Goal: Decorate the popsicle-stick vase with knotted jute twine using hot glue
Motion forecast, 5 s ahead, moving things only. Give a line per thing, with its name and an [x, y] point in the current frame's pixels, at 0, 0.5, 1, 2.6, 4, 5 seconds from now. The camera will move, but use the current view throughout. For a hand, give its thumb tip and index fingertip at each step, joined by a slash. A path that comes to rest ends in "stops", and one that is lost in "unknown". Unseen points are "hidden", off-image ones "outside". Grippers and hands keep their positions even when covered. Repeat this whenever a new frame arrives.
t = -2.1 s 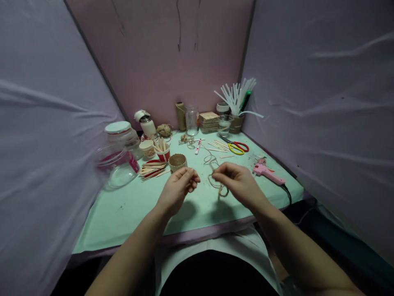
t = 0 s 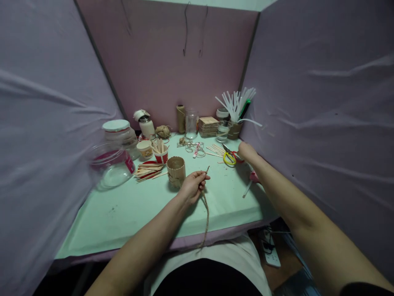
braided jute twine: [207, 210] [206, 210] [207, 208] [209, 215] [216, 181] [207, 205]
red and yellow scissors: hidden [229, 155] [230, 185] [226, 179] [221, 172] [235, 205]
left hand: [208, 173]/[205, 174] [206, 172]/[203, 175] [205, 170]/[202, 172] [211, 176]/[210, 176] [214, 179]/[215, 180] [209, 168]/[205, 172]

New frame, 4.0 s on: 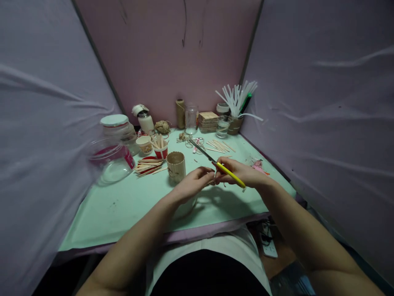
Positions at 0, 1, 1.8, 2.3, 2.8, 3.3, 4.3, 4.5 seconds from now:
braided jute twine: [215, 175] [206, 199] [210, 208] [205, 203] [207, 206] [206, 207] [203, 211] [203, 211]
red and yellow scissors: [220, 166] [234, 199] [236, 167] [236, 177] [228, 193] [225, 190] [218, 147] [226, 146]
left hand: [214, 174]/[214, 174] [208, 163]/[205, 167] [216, 177]/[213, 183] [206, 167]/[204, 169] [210, 170]/[208, 173] [209, 172]/[208, 176] [196, 172]/[195, 176] [193, 170]/[192, 173]
right hand: [217, 181]/[220, 171] [230, 208]/[239, 211] [219, 176]/[228, 175] [225, 181]/[232, 186] [221, 195]/[232, 204] [217, 193]/[230, 200] [218, 149]/[224, 149] [227, 146]/[233, 146]

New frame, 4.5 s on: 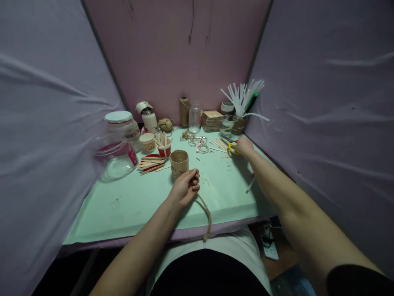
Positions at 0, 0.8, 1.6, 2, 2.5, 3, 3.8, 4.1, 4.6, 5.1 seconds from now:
braided jute twine: [207, 210] [215, 223] [213, 181] [220, 178] [205, 167] [203, 170] [217, 182] [221, 163] [218, 178] [199, 170]
popsicle-stick vase: [179, 164] [179, 164] [179, 164] [182, 165] [196, 180] [194, 181] [194, 178] [195, 180] [193, 178] [195, 176]
left hand: [198, 169]/[197, 172] [199, 171]/[200, 174] [182, 172]/[168, 150] [189, 166]/[179, 151] [200, 172]/[195, 162] [200, 174]/[196, 161] [195, 166]/[192, 158] [193, 164]/[195, 164] [186, 161]/[195, 159] [197, 170]/[194, 158]
right hand: [232, 146]/[237, 145] [201, 183]/[200, 184] [216, 156]/[221, 157] [212, 156]/[211, 156] [207, 166]/[206, 166] [205, 170]/[204, 169] [238, 149]/[238, 158] [243, 139]/[245, 146] [208, 165]/[207, 166] [202, 169]/[202, 172]

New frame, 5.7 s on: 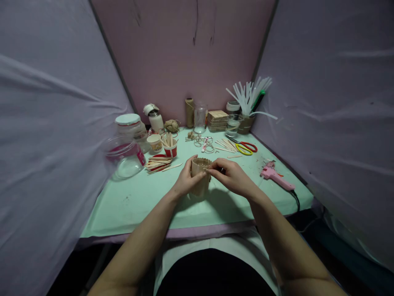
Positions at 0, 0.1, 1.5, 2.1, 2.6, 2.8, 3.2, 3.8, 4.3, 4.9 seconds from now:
braided jute twine: [206, 170] [206, 170] [203, 169] [189, 166] [186, 165] [186, 165] [184, 166] [182, 165] [197, 158] [197, 162]
popsicle-stick vase: [199, 178] [200, 178] [198, 178] [183, 183] [180, 183] [180, 184] [179, 184] [178, 183] [195, 175] [197, 174]
left hand: [206, 172]/[198, 155] [207, 174]/[199, 156] [198, 167]/[197, 158] [173, 158]/[197, 163] [172, 157]/[194, 164] [172, 158]/[194, 165] [177, 159]/[194, 161] [177, 158]/[194, 157] [186, 156]/[198, 156] [188, 157]/[187, 155]
right hand: [209, 170]/[209, 173] [209, 171]/[209, 174] [210, 169]/[211, 172] [208, 164]/[207, 166] [202, 162]/[203, 165] [202, 163]/[203, 165] [198, 164]/[201, 167] [198, 162]/[201, 166] [207, 158]/[208, 160] [207, 161]/[207, 163]

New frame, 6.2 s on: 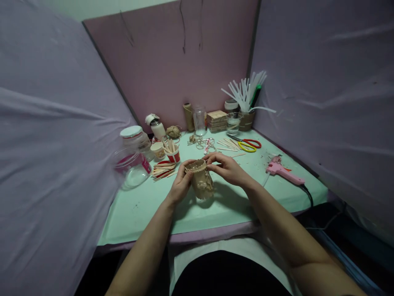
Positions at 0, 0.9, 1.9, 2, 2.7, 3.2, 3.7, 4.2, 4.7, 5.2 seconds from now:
braided jute twine: [198, 169] [197, 170] [193, 172] [193, 172] [190, 173] [197, 173] [208, 173] [208, 183] [206, 196] [208, 189]
popsicle-stick vase: [201, 179] [200, 186] [194, 191] [193, 191] [190, 193] [197, 190] [197, 186] [197, 188] [191, 193] [195, 191]
pink hot glue gun: [282, 171] [282, 171] [282, 171] [282, 171] [282, 171] [282, 171] [282, 171] [277, 167] [278, 165] [256, 178]
left hand: [192, 169]/[192, 161] [194, 170]/[193, 163] [183, 171]/[193, 164] [182, 171]/[193, 164] [179, 171]/[191, 169] [189, 173]/[195, 168] [191, 171]/[192, 161] [188, 176]/[193, 161] [181, 178]/[193, 163] [185, 178]/[190, 162]
right hand: [208, 166]/[208, 168] [205, 168]/[208, 170] [204, 169]/[207, 172] [204, 169]/[206, 172] [199, 171]/[204, 174] [205, 168]/[209, 172] [220, 172]/[223, 175] [268, 166]/[267, 162] [277, 167]/[276, 166] [261, 187]/[245, 185]

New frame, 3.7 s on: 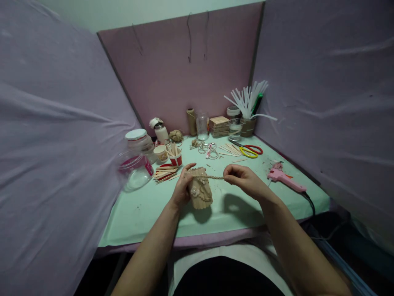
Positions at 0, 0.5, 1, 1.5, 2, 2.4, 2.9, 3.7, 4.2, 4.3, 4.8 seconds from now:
braided jute twine: [211, 177] [210, 186] [208, 200] [210, 193] [210, 193] [209, 194] [209, 194] [209, 194] [209, 195] [210, 195] [208, 189]
popsicle-stick vase: [199, 189] [200, 192] [193, 197] [197, 194] [197, 194] [197, 194] [197, 194] [197, 194] [196, 194] [197, 194] [196, 189]
pink hot glue gun: [283, 178] [278, 173] [280, 171] [259, 182] [234, 193] [232, 193] [230, 193] [232, 192] [233, 190] [233, 190] [276, 178]
left hand: [193, 174]/[195, 165] [191, 179]/[196, 165] [184, 181]/[196, 166] [188, 181]/[193, 165] [189, 183]/[194, 166] [188, 183]/[194, 166] [189, 183]/[194, 165] [189, 183]/[193, 166] [188, 184]/[194, 166] [188, 184]/[193, 166] [188, 180]/[190, 164]
right hand: [223, 177]/[225, 179] [269, 172]/[269, 168] [279, 173]/[278, 172] [263, 192]/[247, 190] [241, 200]/[230, 201] [239, 201]/[228, 201] [239, 200]/[227, 199] [241, 200]/[228, 198] [241, 199]/[229, 199] [241, 199]/[230, 199] [276, 180]/[283, 178]

